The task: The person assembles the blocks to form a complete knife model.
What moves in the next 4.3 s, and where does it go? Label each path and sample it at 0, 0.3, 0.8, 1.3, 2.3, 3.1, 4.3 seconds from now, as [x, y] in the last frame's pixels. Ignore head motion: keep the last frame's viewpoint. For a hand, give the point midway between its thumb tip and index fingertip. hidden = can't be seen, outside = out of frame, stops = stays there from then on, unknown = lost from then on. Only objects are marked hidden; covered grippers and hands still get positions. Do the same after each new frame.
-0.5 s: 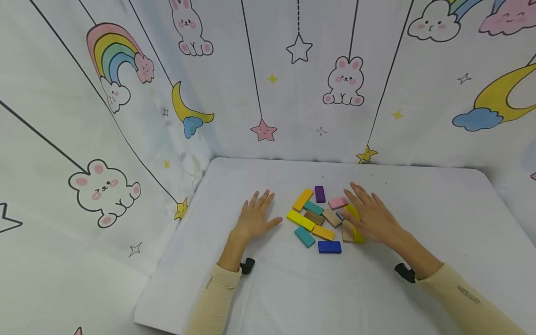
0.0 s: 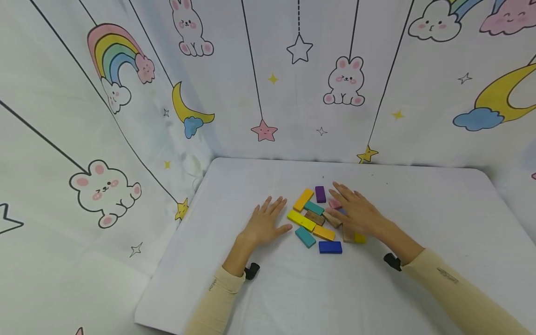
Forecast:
long yellow block: [301, 221] [301, 221] [301, 221] [304, 222] [296, 217] [290, 215] [282, 199]
purple block: [320, 194] [320, 194] [320, 194] [320, 194] [327, 189] [333, 189] [333, 189]
right hand: [331, 202] [324, 204] [312, 205] [307, 205] [311, 206] stops

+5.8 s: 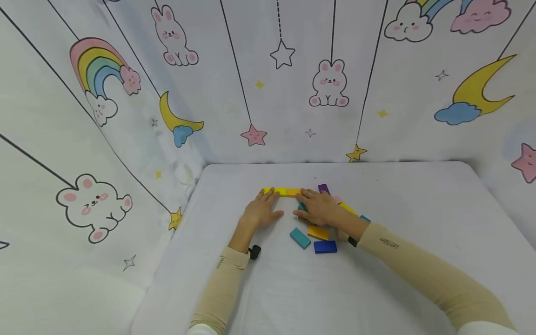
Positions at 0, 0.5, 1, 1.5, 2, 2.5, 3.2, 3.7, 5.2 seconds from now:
right hand: [297, 204] [296, 202] [297, 199] [306, 195] [318, 197] [318, 199] [315, 202] [313, 204] [319, 204]

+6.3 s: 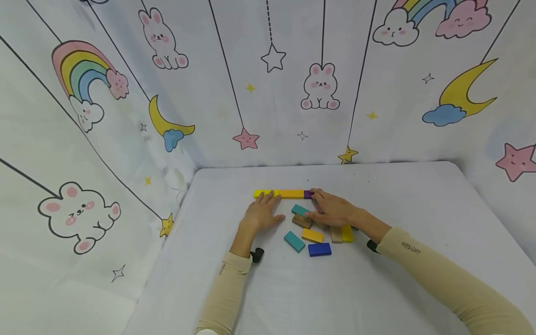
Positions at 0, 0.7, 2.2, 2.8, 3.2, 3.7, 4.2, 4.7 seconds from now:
pink block: hidden hidden [326, 208] [327, 204] [329, 200] [331, 199] [332, 196] [331, 195]
right hand: [310, 207] [312, 203] [327, 214] [330, 213] [331, 211] stops

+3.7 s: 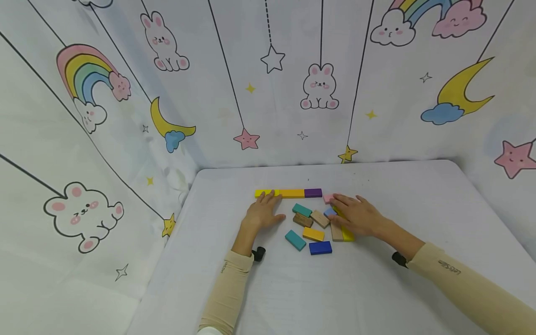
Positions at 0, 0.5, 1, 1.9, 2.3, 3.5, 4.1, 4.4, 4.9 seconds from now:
yellow block: hidden [338, 209] [338, 209] [338, 209] hidden [343, 210] [349, 205] [351, 202] [352, 200]

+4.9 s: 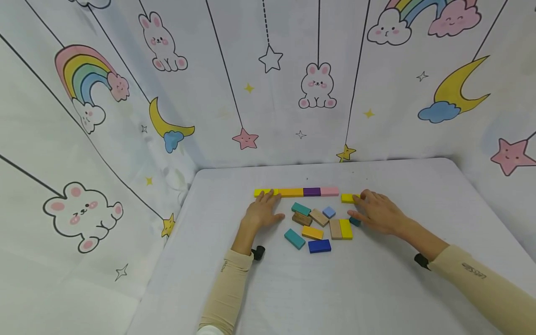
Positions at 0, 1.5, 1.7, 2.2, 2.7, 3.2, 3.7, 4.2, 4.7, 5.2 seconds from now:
right hand: [355, 208] [350, 198] [351, 197] [350, 198] [349, 198] [345, 196] [327, 200] [312, 211] [303, 220] [300, 220]

